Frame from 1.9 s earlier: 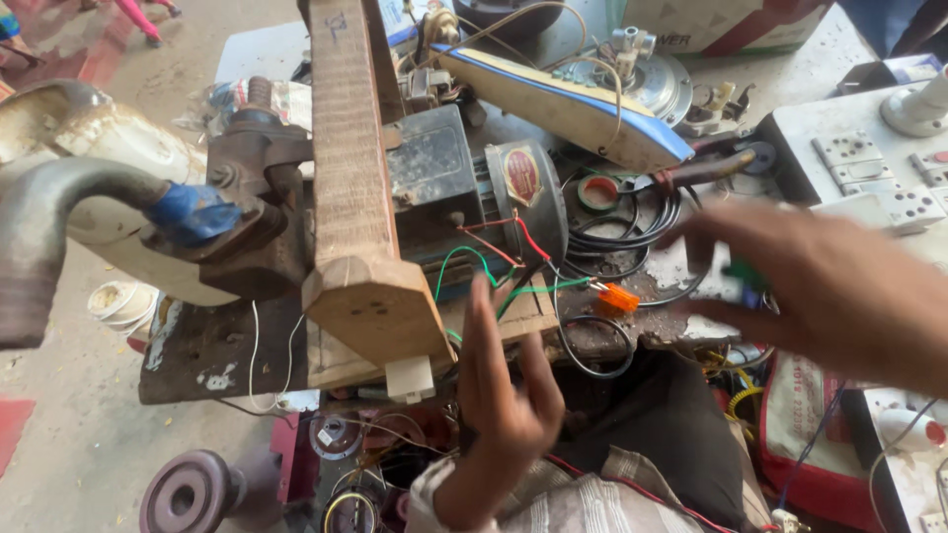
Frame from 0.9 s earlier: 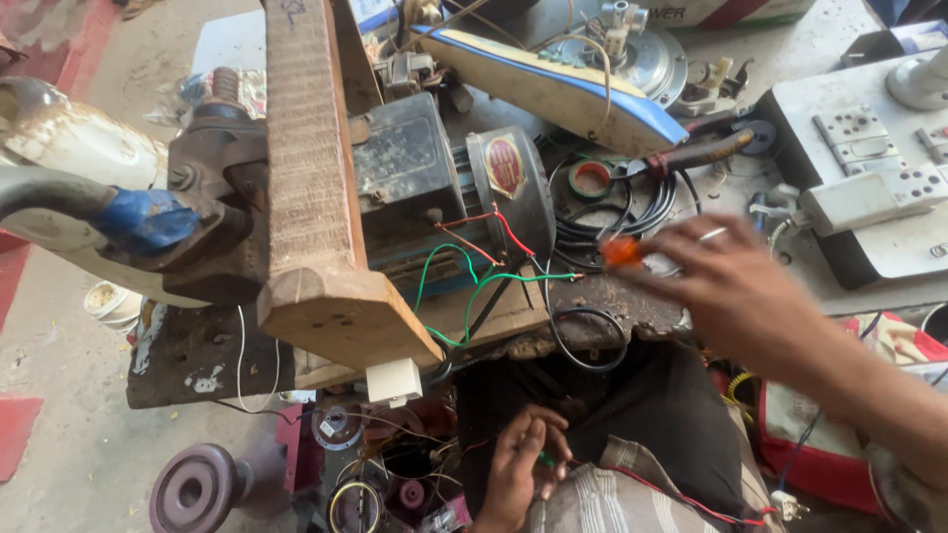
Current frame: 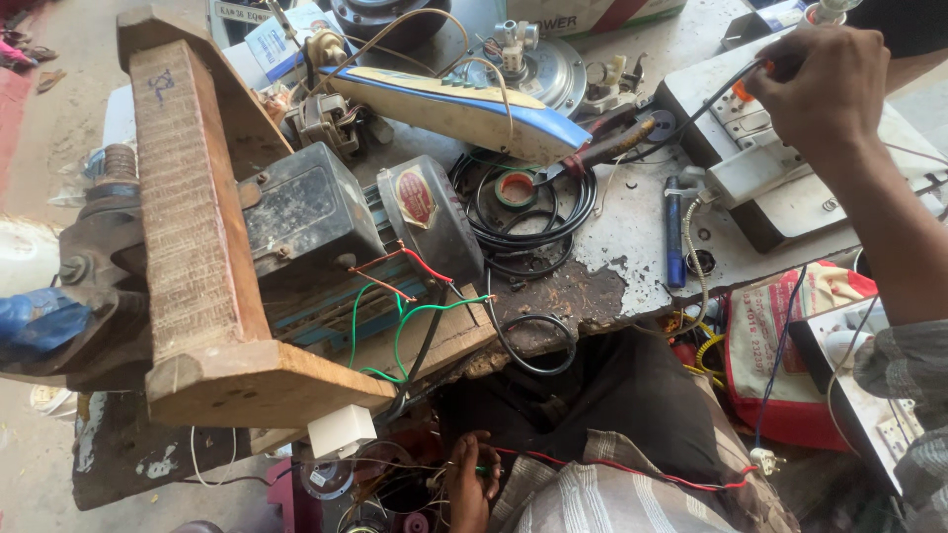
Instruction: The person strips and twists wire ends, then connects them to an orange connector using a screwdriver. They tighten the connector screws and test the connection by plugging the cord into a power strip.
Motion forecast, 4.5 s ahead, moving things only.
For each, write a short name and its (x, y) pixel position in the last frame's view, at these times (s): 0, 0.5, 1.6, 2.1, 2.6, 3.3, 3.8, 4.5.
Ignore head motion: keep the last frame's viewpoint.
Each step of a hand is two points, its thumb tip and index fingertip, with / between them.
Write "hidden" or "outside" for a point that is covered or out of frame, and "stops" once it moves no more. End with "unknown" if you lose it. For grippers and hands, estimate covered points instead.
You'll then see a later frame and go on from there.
orange plug with black cord: (745, 89) (745, 91) (841, 131) (828, 146) (825, 144) (837, 142) (836, 147) (833, 151)
left hand: (468, 433)/(487, 433) (468, 431)/(487, 432) (471, 445)/(488, 451) (477, 445)/(494, 453) stops
right hand: (766, 67)/(763, 62) (775, 79)/(767, 69) (858, 119)/(863, 101) (843, 133)/(851, 120) (847, 130)/(853, 114) (857, 134)/(862, 118) (852, 137)/(860, 122) (846, 141)/(854, 124)

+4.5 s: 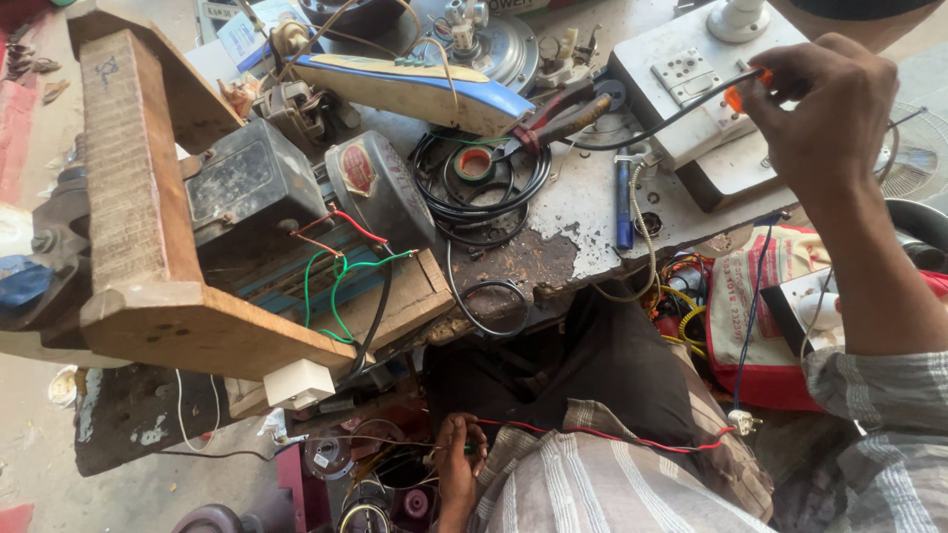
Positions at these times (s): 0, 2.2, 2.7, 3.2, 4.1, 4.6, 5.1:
orange plug with black cord: (738, 96) hidden (756, 95) (593, 58) (542, 282) stops
green-handled screwdriver: (470, 447) (266, 460) (251, 460) (401, 483) (471, 445) (461, 460) (464, 454)
left hand: (459, 416)/(475, 420) (311, 390)/(240, 419) (313, 395)/(212, 413) (447, 459)/(408, 454) (516, 430)/(501, 413) (500, 435)/(484, 420) (504, 430)/(489, 415)

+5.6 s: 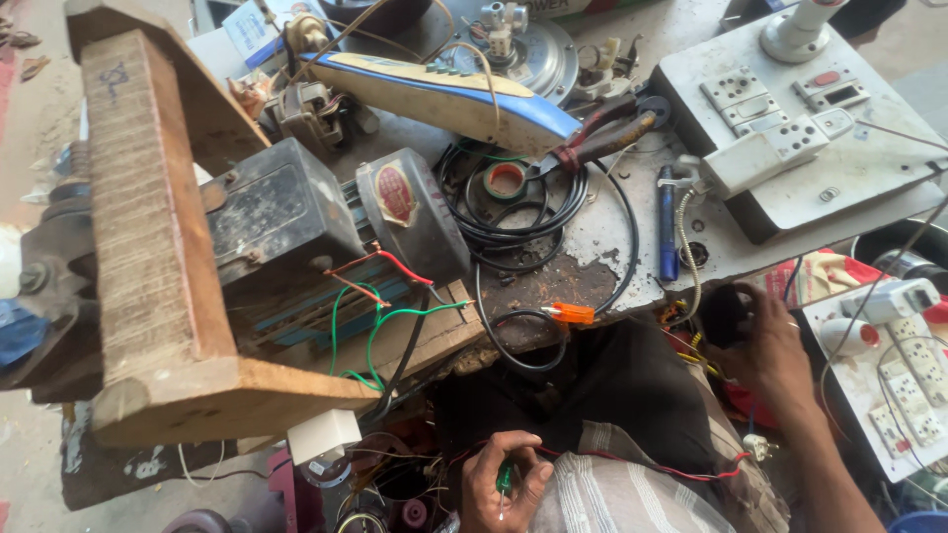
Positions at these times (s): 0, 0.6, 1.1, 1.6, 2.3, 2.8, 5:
green-handled screwdriver: (505, 480) (509, 479) (507, 482) (505, 473) (511, 465) (515, 466) (511, 457)
smartphone in pale green case: (726, 314) (866, 299) outside (790, 99) (798, 91) (801, 95) (798, 81)
left hand: (551, 461)/(536, 440) (554, 462)/(540, 441) (553, 464)/(537, 443) (546, 453)/(527, 434) (553, 446)/(535, 425) (555, 447)/(535, 423) (542, 438)/(545, 422)
right hand: (699, 351)/(744, 289) (792, 334)/(902, 305) (852, 304)/outside (787, 169)/(803, 50) (799, 168)/(822, 36) (801, 176)/(828, 42) (742, 290)/(760, 240)

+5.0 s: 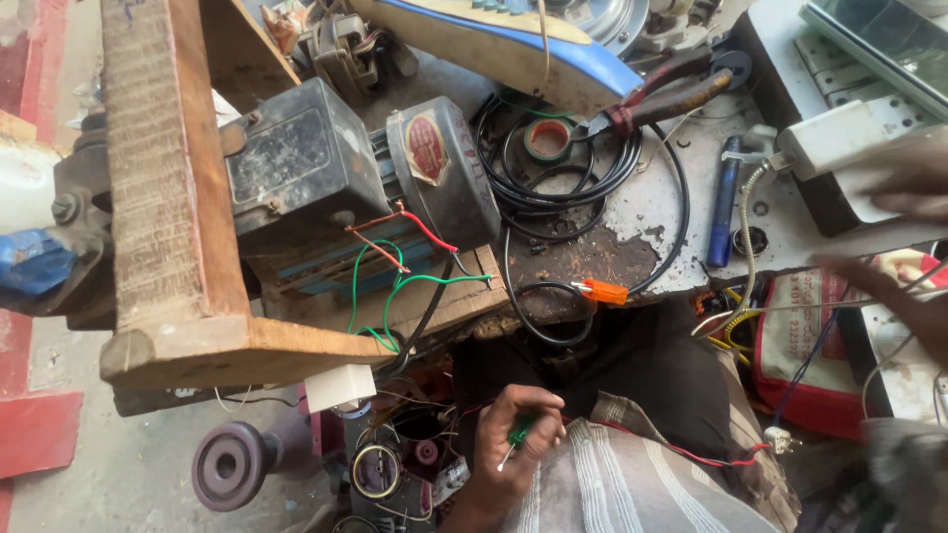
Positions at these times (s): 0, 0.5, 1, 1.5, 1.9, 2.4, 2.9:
green-handled screwdriver: (518, 435) (561, 458) (545, 457) (477, 405) hidden hidden hidden
left hand: (552, 422)/(557, 406) (550, 434)/(565, 423) (525, 439)/(537, 413) (488, 407)/(484, 383) (413, 377)/(399, 378) (425, 366)/(420, 371) (530, 421)/(524, 402)
right hand: (795, 296)/(826, 243) (583, 485)/(577, 440) (935, 306)/(927, 290) (591, 459)/(577, 423) (601, 435)/(591, 391) (603, 433)/(588, 394) (565, 171)/(538, 152)

